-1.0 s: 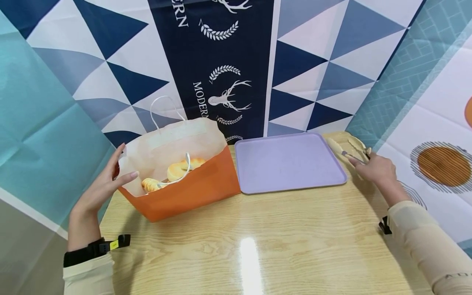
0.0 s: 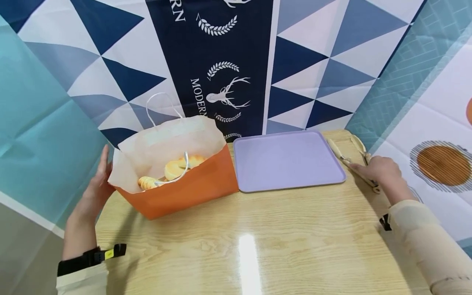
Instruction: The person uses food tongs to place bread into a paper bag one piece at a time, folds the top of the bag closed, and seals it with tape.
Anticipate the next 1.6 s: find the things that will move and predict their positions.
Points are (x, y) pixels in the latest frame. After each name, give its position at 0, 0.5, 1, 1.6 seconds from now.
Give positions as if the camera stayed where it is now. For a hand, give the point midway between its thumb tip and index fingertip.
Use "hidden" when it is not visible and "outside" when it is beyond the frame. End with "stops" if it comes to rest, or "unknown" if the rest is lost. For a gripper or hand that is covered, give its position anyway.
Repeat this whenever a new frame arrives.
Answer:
orange paper bag with bread: (176, 170) (175, 171) (175, 167) (172, 151)
left hand: (114, 155) (148, 197) (159, 194) (160, 171)
right hand: (371, 167) (309, 153) (235, 176) (226, 156)

